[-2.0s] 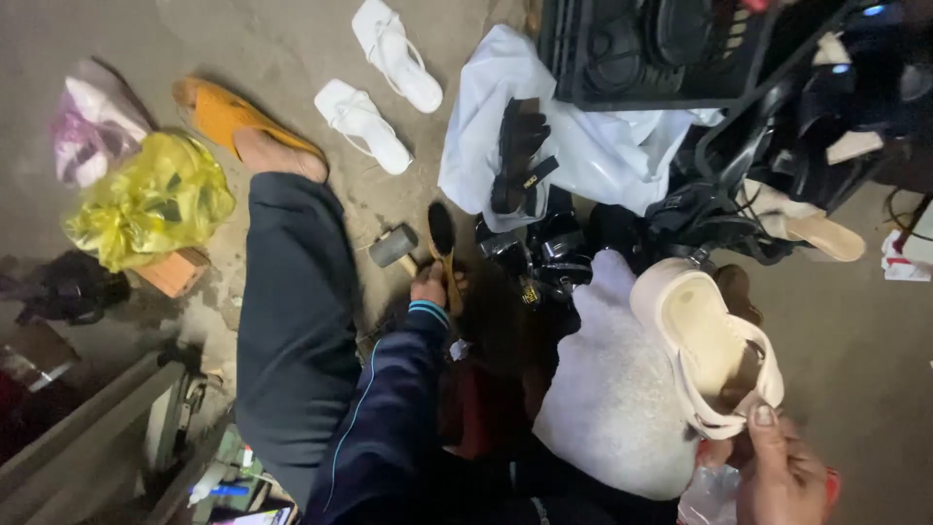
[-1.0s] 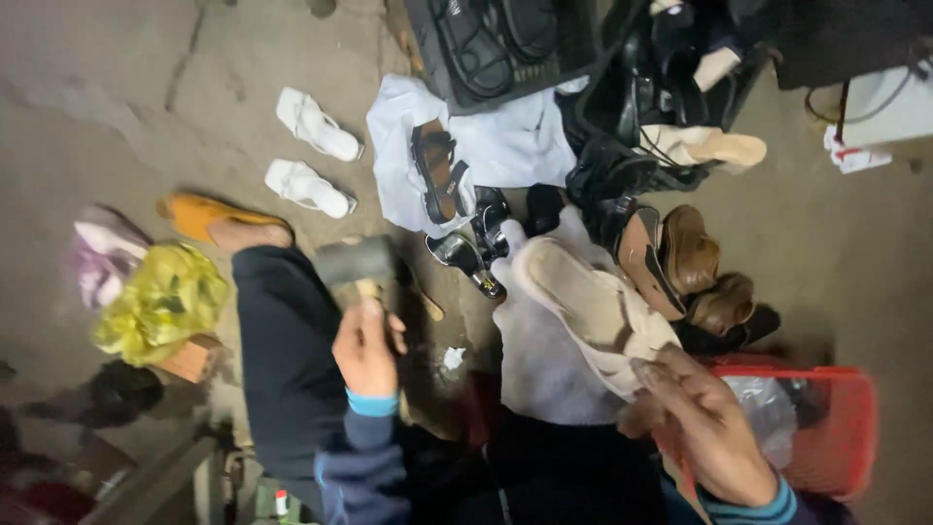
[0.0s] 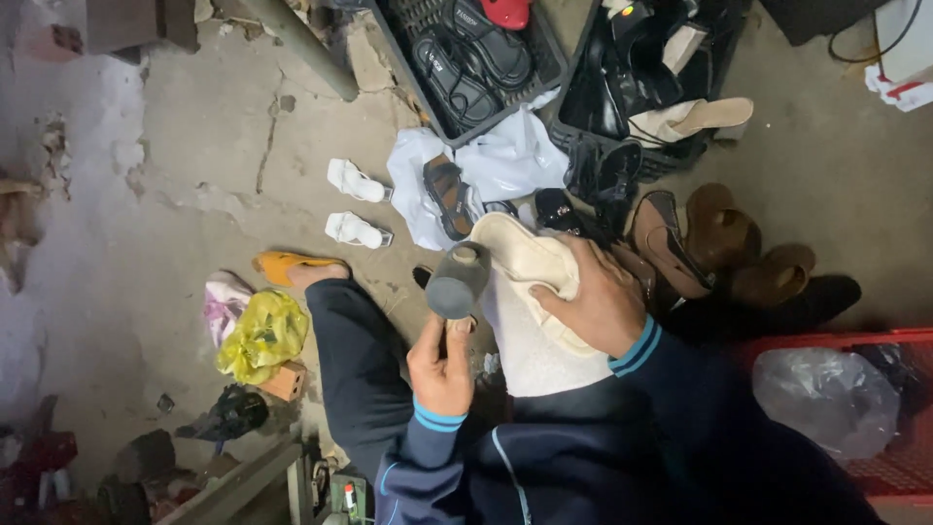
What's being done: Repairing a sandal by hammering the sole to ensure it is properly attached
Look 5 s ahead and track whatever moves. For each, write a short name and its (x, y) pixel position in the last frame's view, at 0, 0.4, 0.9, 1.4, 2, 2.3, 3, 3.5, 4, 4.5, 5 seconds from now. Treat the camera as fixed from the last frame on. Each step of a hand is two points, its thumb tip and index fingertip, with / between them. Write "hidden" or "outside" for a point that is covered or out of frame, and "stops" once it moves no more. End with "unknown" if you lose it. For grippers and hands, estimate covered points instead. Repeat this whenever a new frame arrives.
grey rubber mallet with wooden handle: (456, 290) (480, 290) (473, 294) (468, 296) (458, 316) (484, 314) (484, 302) (454, 326) (503, 329) (455, 338) (473, 326)
cream knotted-strap sandal: (535, 271) (528, 275) (523, 282) (522, 275) (520, 280) (520, 280) (504, 255) (513, 250) (513, 247) (515, 229) (521, 220)
left hand: (459, 321)/(464, 312) (484, 318)/(481, 318) (475, 320)/(466, 302) (469, 331)/(459, 319) (463, 344)/(469, 372) (486, 342)/(479, 323) (485, 334)/(472, 320) (458, 357)/(467, 372) (497, 361)/(483, 334) (457, 374)/(464, 353) (475, 361)/(479, 371)
right hand: (533, 293)/(557, 234) (526, 299)/(547, 246) (521, 310)/(539, 244) (517, 294)/(544, 236) (517, 294)/(548, 243) (519, 306)/(542, 247) (496, 277)/(532, 229) (512, 274)/(551, 230) (516, 256)/(538, 213) (504, 192)/(505, 179) (522, 182)/(529, 177)

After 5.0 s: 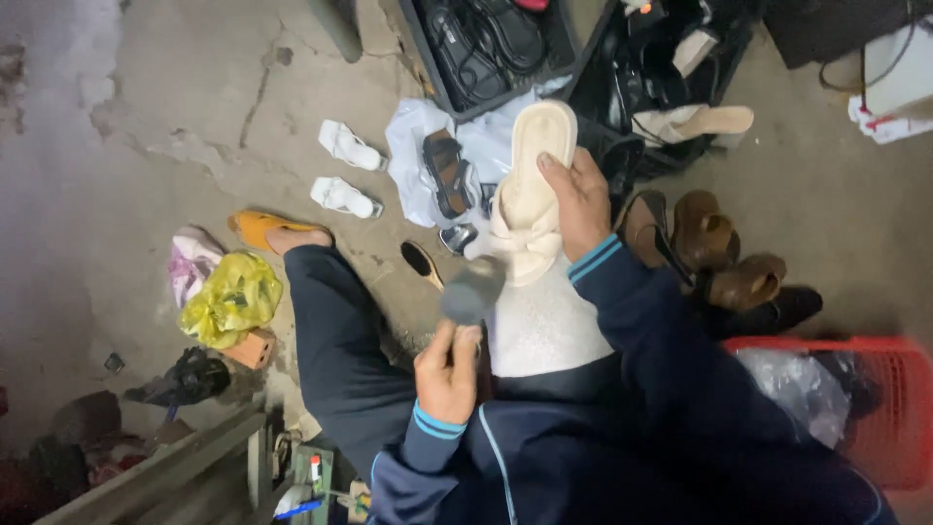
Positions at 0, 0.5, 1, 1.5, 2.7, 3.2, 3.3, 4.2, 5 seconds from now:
grey rubber mallet with wooden handle: (472, 298) (485, 296) (461, 289) (443, 293) (477, 259) (450, 268) (467, 262) (454, 249) (481, 282)
cream knotted-strap sandal: (532, 194) (538, 196) (539, 217) (561, 245) (566, 276) (538, 271) (536, 268) (525, 242) (533, 223)
left hand: (472, 333)/(475, 343) (480, 323)/(473, 301) (463, 316)/(459, 304) (448, 320)/(456, 347) (471, 292)/(462, 269) (453, 303)/(459, 321) (467, 293)/(458, 276) (453, 288)/(442, 270) (476, 313)/(472, 298)
right hand: (540, 154)/(544, 152) (557, 164)/(565, 160) (564, 196)/(585, 181) (588, 243)/(619, 218) (523, 262)/(548, 206) (509, 239)/(546, 212) (504, 237)/(542, 212) (501, 216)/(534, 193) (521, 199)/(556, 172)

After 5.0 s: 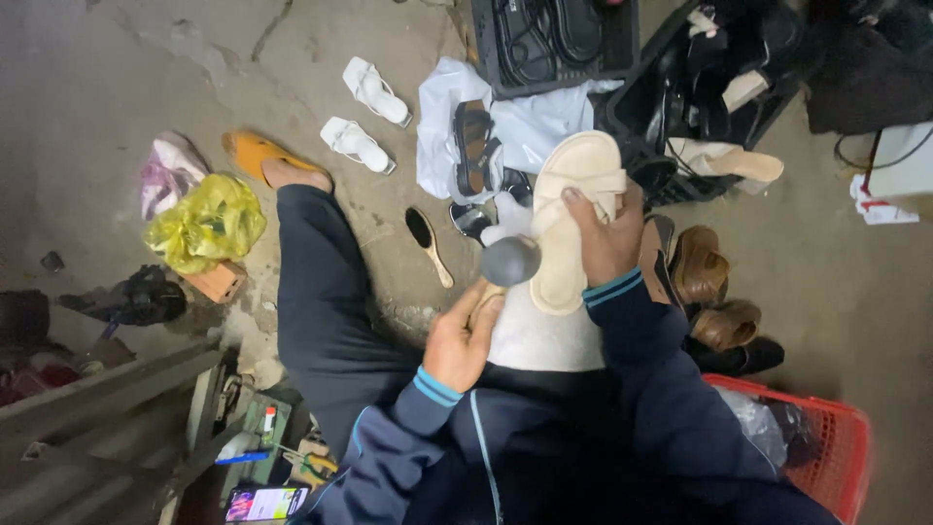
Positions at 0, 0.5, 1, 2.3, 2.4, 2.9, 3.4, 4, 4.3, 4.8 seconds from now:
grey rubber mallet with wooden handle: (507, 268) (521, 274) (511, 287) (511, 294) (498, 292) (515, 287) (524, 281) (490, 276) (489, 287) (504, 289)
cream knotted-strap sandal: (570, 220) (580, 191) (588, 202) (556, 226) (548, 241) (546, 240) (550, 235) (558, 246) (573, 250) (567, 250)
left hand: (496, 299)/(492, 282) (507, 307)/(505, 289) (492, 319)/(488, 289) (496, 330)/(485, 299) (486, 326)/(475, 300) (503, 314)/(491, 291) (509, 312)/(501, 283) (481, 315)/(480, 291) (478, 326)/(475, 297) (492, 318)/(483, 292)
right hand: (567, 193)/(606, 174) (577, 158)/(621, 151) (577, 214)/(609, 198) (592, 179)/(586, 170) (594, 187)/(585, 179) (591, 190)/(589, 183) (597, 195)/(600, 184) (610, 221)/(620, 199) (634, 221)/(646, 198) (645, 200)/(648, 183)

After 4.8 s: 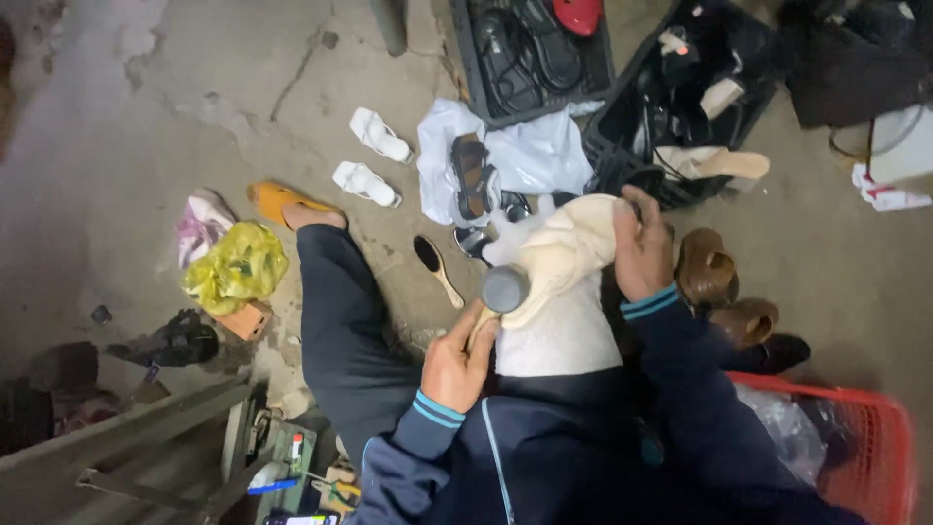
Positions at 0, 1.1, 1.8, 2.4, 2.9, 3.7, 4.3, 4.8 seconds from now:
grey rubber mallet with wooden handle: (501, 296) (493, 255) (515, 260) (483, 242) (499, 248) (486, 256) (495, 240) (507, 259)
cream knotted-strap sandal: (560, 257) (561, 313) (564, 313) (579, 249) (560, 278) (570, 283) (557, 248) (557, 253)
left hand: (492, 323)/(483, 300) (486, 288)/(478, 270) (504, 287)/(492, 263) (476, 278)/(468, 250) (486, 280)/(483, 257) (484, 290)/(492, 306) (487, 275)/(483, 260) (501, 290)/(496, 277)
right hand: (624, 203)/(628, 189) (552, 261)/(546, 223) (602, 285)/(600, 249) (614, 299)/(609, 260) (545, 337)/(598, 253) (553, 334)/(605, 251) (558, 277)/(595, 222) (578, 263)/(596, 227)

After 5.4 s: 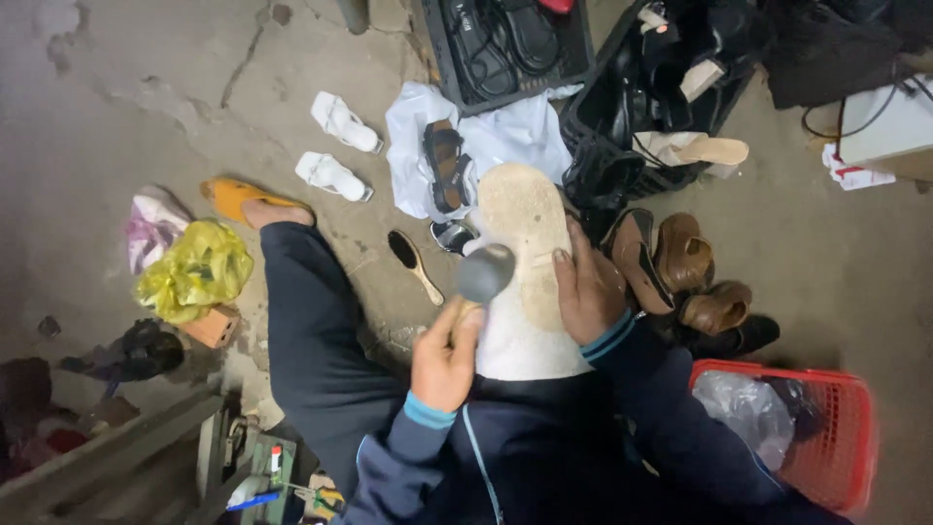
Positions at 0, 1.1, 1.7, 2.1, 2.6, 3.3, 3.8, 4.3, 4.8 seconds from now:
grey rubber mallet with wooden handle: (483, 281) (486, 288) (526, 327) (493, 293) (481, 281) (470, 270) (455, 269) (483, 281) (502, 302)
cream knotted-strap sandal: (531, 242) (562, 206) (575, 213) (595, 232) (556, 237) (549, 251) (525, 254) (529, 243) (533, 248)
left hand: (476, 317)/(470, 297) (477, 328)/(473, 300) (506, 355)/(504, 322) (480, 324)/(481, 306) (476, 315)/(475, 286) (461, 305)/(452, 284) (450, 313)/(446, 285) (473, 312)/(461, 296) (493, 330)/(483, 302)
right hand: (560, 250)/(575, 217) (563, 153)/(581, 148) (605, 171)/(621, 158) (635, 194)/(630, 189) (591, 224)/(608, 214) (588, 236)/(603, 219) (569, 261)/(583, 253) (563, 269)/(574, 240) (552, 230)/(564, 213)

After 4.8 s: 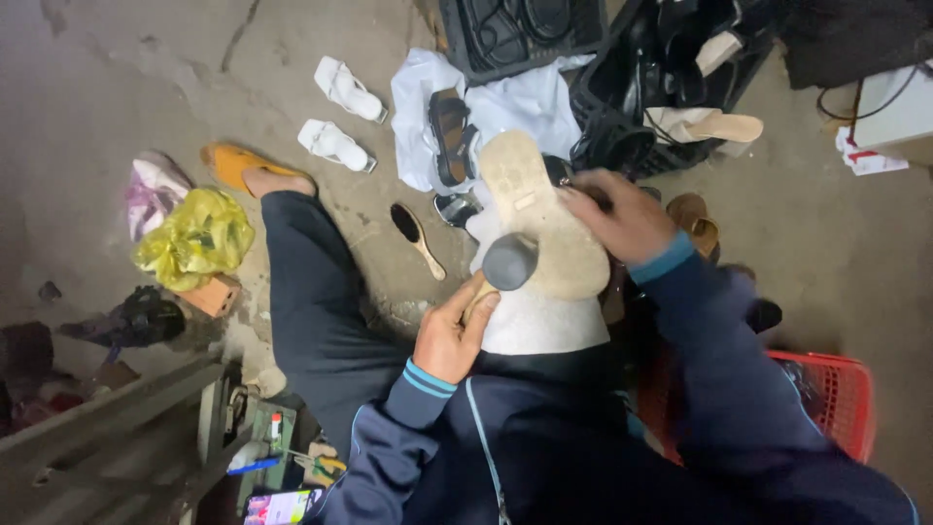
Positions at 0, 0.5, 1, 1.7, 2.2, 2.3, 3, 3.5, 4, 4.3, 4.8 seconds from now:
grey rubber mallet with wooden handle: (506, 270) (441, 227) (480, 240) (499, 277) (503, 270) (501, 261) (504, 257) (499, 260) (468, 242) (458, 241) (475, 223)
cream knotted-strap sandal: (539, 216) (527, 172) (553, 174) (583, 186) (597, 192) (597, 192) (587, 172) (594, 189) (570, 201) (556, 215) (543, 218)
left hand: (496, 297)/(486, 270) (442, 265)/(451, 258) (477, 272)/(468, 250) (486, 308)/(480, 280) (489, 303)/(486, 281) (485, 295)/(478, 268) (490, 293)/(488, 266) (489, 291)/(480, 266) (458, 282)/(464, 270) (456, 285)/(450, 259) (467, 267)/(467, 244)
right hand: (560, 197)/(573, 181) (507, 159)/(528, 144) (543, 146)/(567, 137) (580, 171)/(600, 159) (590, 169)/(598, 169) (592, 162)/(594, 163) (583, 157)/(621, 134) (623, 174)/(624, 152) (623, 206)/(635, 197) (609, 233)/(615, 217) (563, 252)/(603, 204)

